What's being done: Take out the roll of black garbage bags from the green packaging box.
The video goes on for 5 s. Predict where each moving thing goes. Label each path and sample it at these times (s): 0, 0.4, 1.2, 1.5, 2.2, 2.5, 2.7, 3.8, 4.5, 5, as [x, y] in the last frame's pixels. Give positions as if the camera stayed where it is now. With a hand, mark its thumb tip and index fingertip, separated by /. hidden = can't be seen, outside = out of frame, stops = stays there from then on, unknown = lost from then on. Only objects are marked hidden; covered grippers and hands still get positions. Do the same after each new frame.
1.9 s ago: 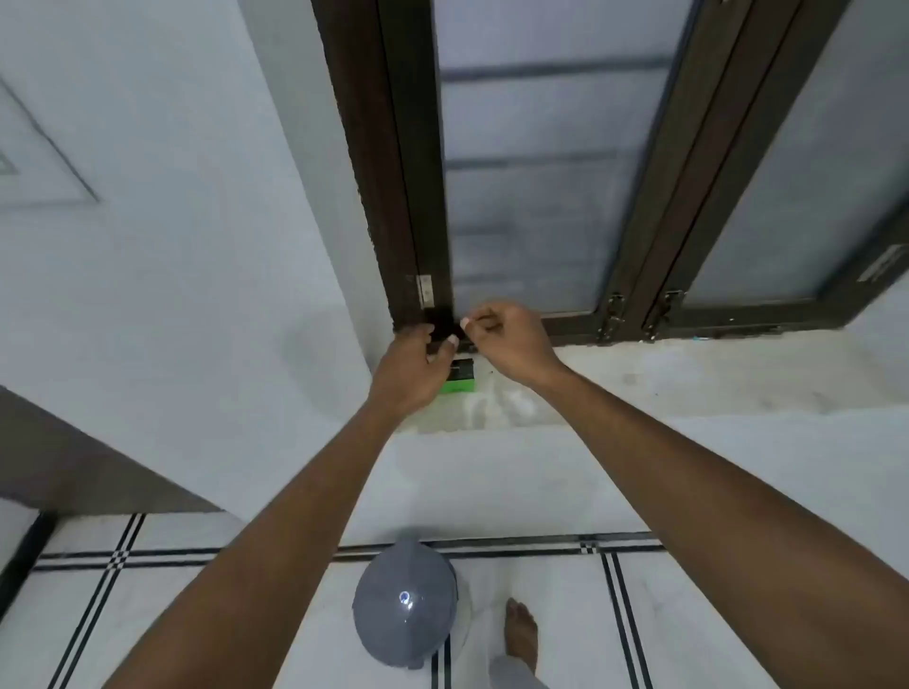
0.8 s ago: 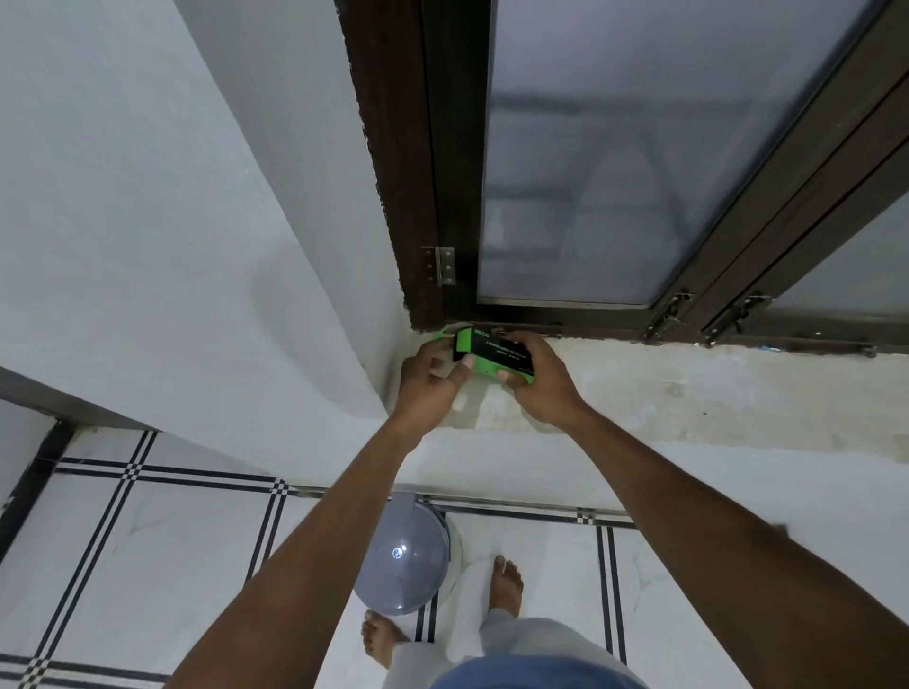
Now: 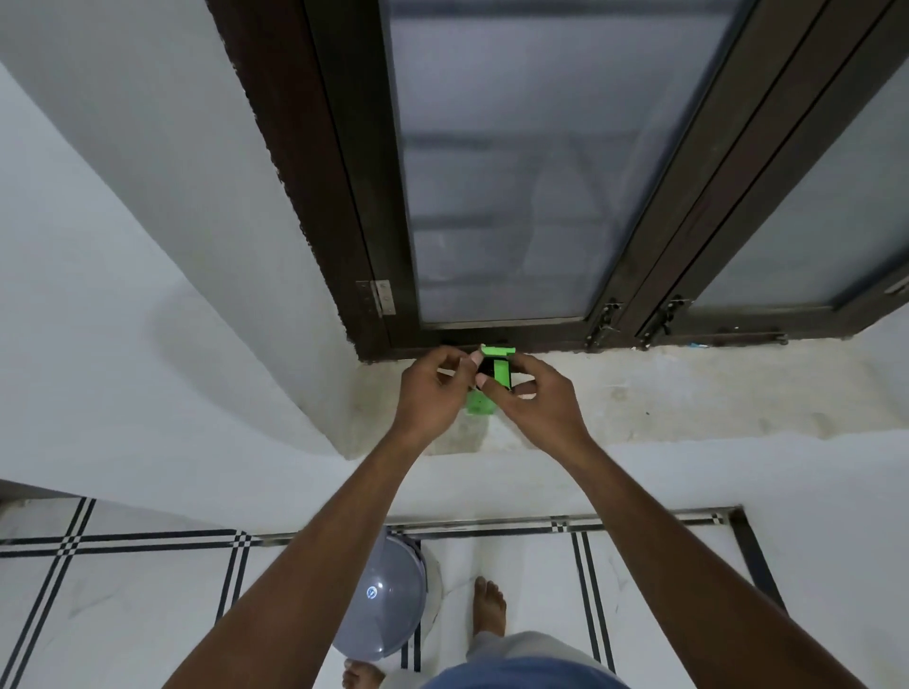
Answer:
green cardboard box: [490, 379] [490, 387] [483, 398] [483, 392] [501, 390] [511, 386] [511, 386] [508, 394] [499, 393] [496, 391]
roll of black garbage bags: hidden [491, 375] [481, 368] [457, 372] [458, 372] [471, 379] [473, 380] [469, 388] [462, 389] [462, 388]
left hand: [474, 353]/[475, 362] [463, 362]/[477, 363] [482, 391]/[470, 358] [469, 388]/[457, 360] [454, 383]/[454, 362] [476, 394]/[465, 377] [478, 393]/[470, 392] [475, 403]/[477, 399] [468, 405]/[469, 403] [467, 407]/[458, 408]
right hand: [484, 374]/[495, 356] [520, 367]/[516, 364] [481, 391]/[491, 346] [475, 411]/[481, 373] [504, 382]/[492, 375] [515, 369]/[506, 371] [517, 367]/[506, 366] [511, 372]/[501, 376] [504, 370]/[496, 373] [504, 370]/[498, 373]

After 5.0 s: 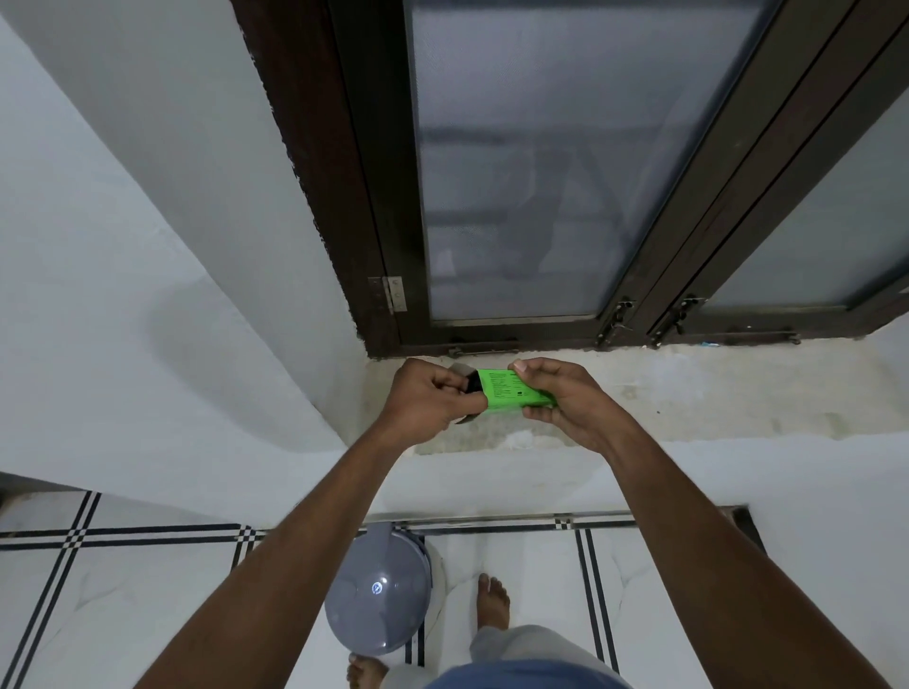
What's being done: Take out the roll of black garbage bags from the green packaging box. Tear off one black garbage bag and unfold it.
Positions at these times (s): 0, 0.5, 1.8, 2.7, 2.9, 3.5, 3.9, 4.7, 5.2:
green cardboard box: [513, 389] [525, 385] [540, 415] [500, 443] stops
roll of black garbage bags: [473, 385] [473, 379] [445, 340] [477, 331] [475, 352] [448, 380] [432, 383] [425, 370] [430, 374]
left hand: [479, 404]/[469, 405] [473, 393]/[464, 394] [430, 334]/[426, 335] [457, 332]/[460, 341] [470, 364]/[465, 369] [468, 363]/[469, 363] [447, 359]/[457, 359] [445, 348]/[448, 351] [454, 357]/[472, 355]
right hand: [516, 367]/[510, 370] [523, 361]/[516, 365] [535, 410]/[534, 399] [484, 344]/[478, 351] [491, 353]/[478, 359] [537, 347]/[523, 347] [565, 341]/[552, 338] [505, 374]/[492, 384] [500, 373]/[451, 402]

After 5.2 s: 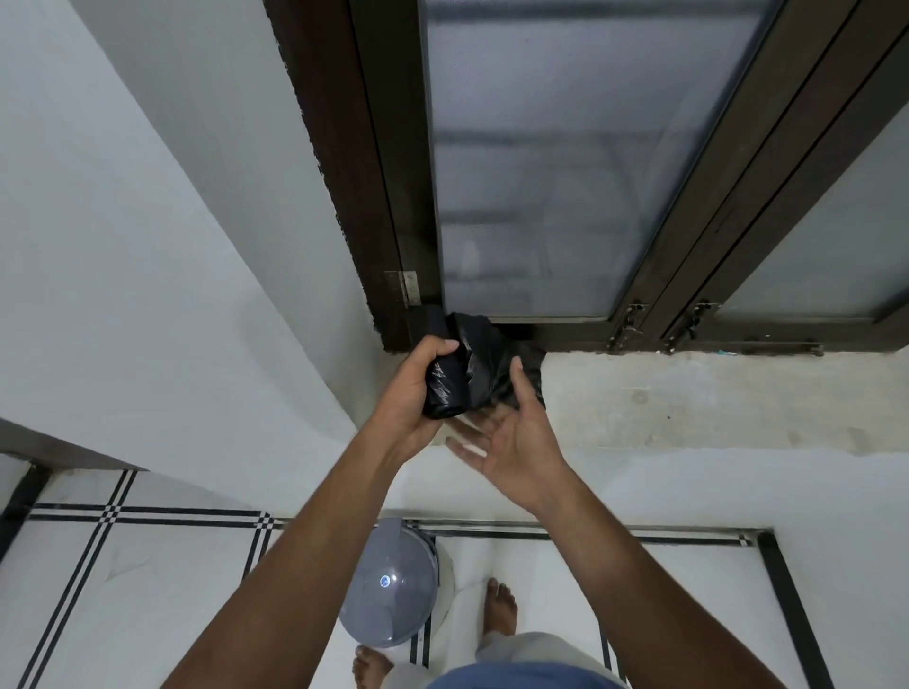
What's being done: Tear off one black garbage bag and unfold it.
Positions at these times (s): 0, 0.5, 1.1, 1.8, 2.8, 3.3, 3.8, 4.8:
roll of black garbage bags: [438, 364] [441, 375] [430, 369] [428, 367] [428, 355] [426, 367] [421, 380] [420, 383]
single black garbage bag: hidden hidden [525, 365] [547, 377] [555, 376] [533, 392] [524, 400] [520, 402]
left hand: [460, 348]/[478, 348] [456, 354]/[465, 355] [433, 343]/[448, 352] [433, 338]/[447, 341] [442, 339]/[452, 339] [439, 345]/[445, 356] [444, 353]/[454, 358] [460, 336]/[446, 335]
right hand: [505, 366]/[457, 393] [525, 368]/[527, 359] [556, 356]/[541, 357] [513, 369]/[512, 363] [523, 366]/[519, 370] [533, 349]/[538, 391] [487, 359]/[484, 365] [473, 348]/[472, 354]

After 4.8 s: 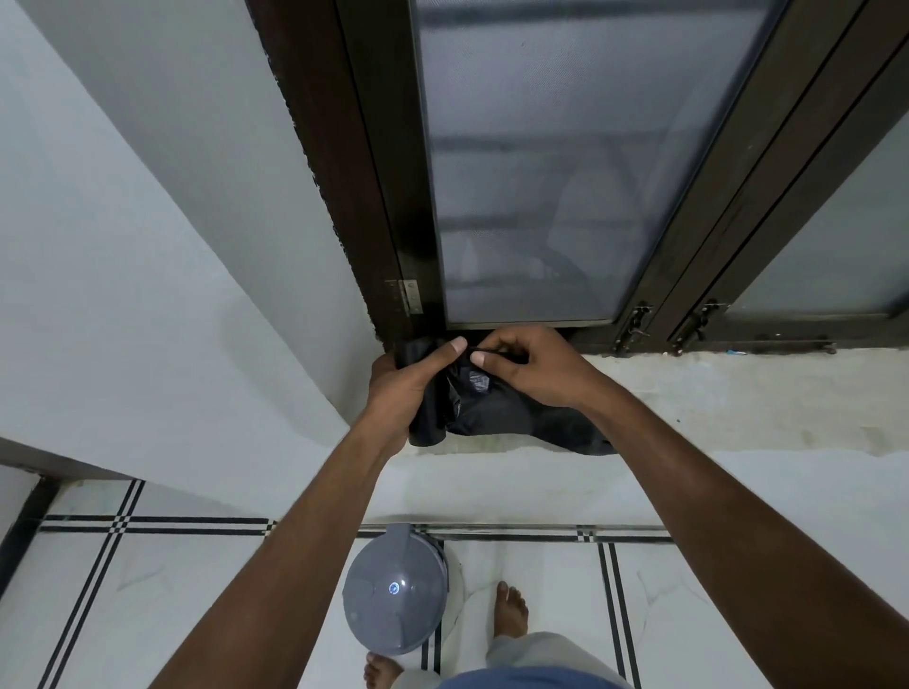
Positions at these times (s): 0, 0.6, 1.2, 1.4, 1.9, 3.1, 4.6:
single black garbage bag: [525, 411] [537, 417] [544, 424] [543, 429] [543, 437] [554, 457] [524, 374]
left hand: [462, 345]/[449, 343] [460, 352]/[447, 349] [451, 344]/[432, 344] [453, 339]/[431, 342] [461, 359]/[443, 353] [451, 353]/[434, 350] [414, 365]/[426, 369]
right hand: [476, 357]/[475, 363] [470, 360]/[474, 375] [474, 354]/[473, 367] [477, 354]/[477, 370] [483, 355]/[486, 372] [487, 373]/[485, 392] [571, 239]/[561, 232]

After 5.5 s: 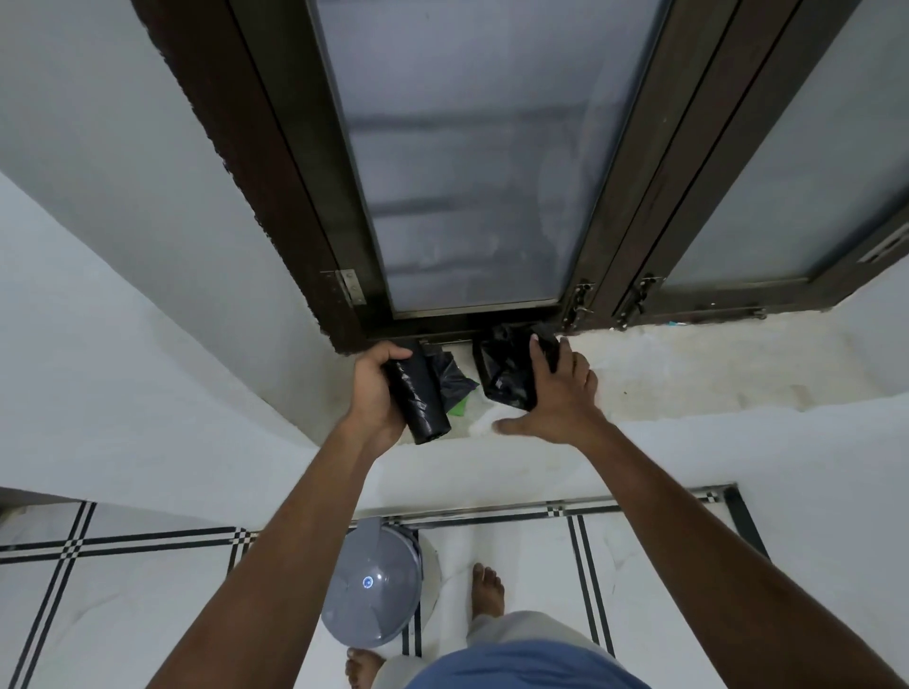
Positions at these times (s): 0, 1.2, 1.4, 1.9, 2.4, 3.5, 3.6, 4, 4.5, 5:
green cardboard box: [459, 408] [459, 408] [459, 408] [459, 408] [459, 408] [425, 388] [431, 389] [404, 360] [405, 386] [406, 385]
roll of black garbage bags: [418, 392] [441, 401] [443, 400] [452, 405] [450, 402] [474, 361] [474, 359] [480, 330] [458, 356] [450, 358]
single black garbage bag: [511, 365] [475, 381] stops
left hand: [412, 358]/[434, 362] [409, 344]/[412, 344] [410, 345]/[409, 343] [440, 355]/[443, 367] [457, 386]/[448, 360] [391, 367]/[393, 393] [399, 342]/[389, 393] [418, 369]/[391, 323] [423, 391]/[398, 347] [423, 398]/[406, 350]
right hand: [494, 421]/[537, 340] [439, 374]/[439, 369] [449, 377]/[452, 373] [452, 360]/[443, 369] [458, 352]/[429, 362] [491, 353]/[486, 354] [492, 353]/[488, 352] [508, 326]/[498, 325] [476, 344]/[482, 331] [459, 354]/[454, 321]

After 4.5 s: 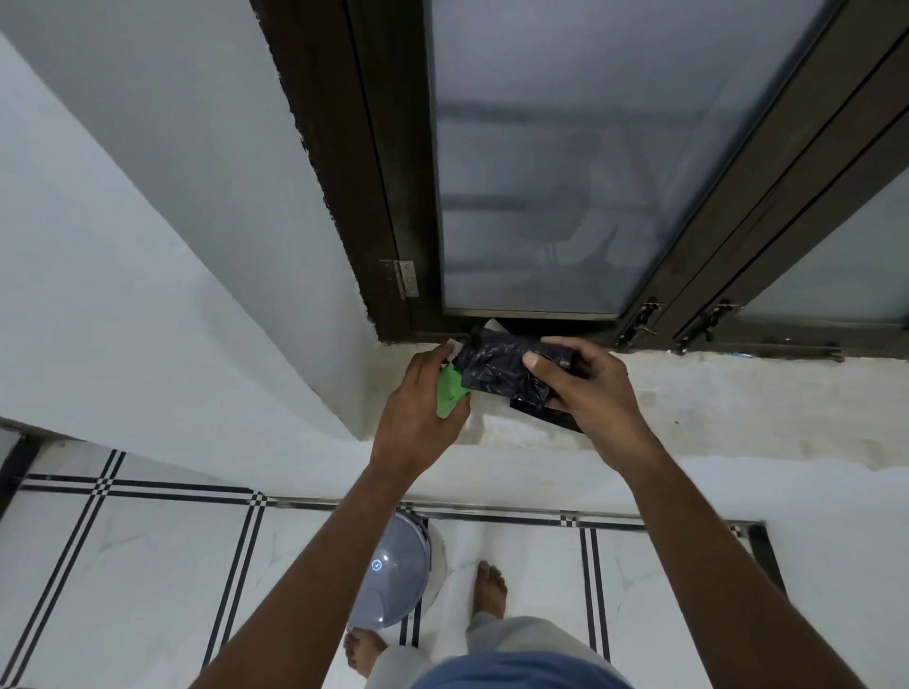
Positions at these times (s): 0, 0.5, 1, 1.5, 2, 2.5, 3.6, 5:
green cardboard box: [449, 388] [448, 388] [439, 393] [415, 396] [411, 397] [407, 396] [425, 380] [421, 385]
roll of black garbage bags: [511, 367] [503, 368] [482, 377] [433, 354] [420, 368] [421, 366] hidden hidden
left hand: [466, 396]/[446, 346] [465, 403]/[454, 351] [465, 411]/[448, 363] [445, 399]/[417, 356] [438, 400]/[412, 362] [438, 399]/[402, 357] [417, 391]/[424, 368] [405, 399]/[403, 388]
right hand: [533, 358]/[539, 343] [514, 366]/[512, 330] [488, 372]/[477, 342] [455, 353]/[461, 320] [432, 371]/[438, 362] [423, 387]/[457, 351] [438, 368]/[438, 337] [430, 405]/[427, 373]

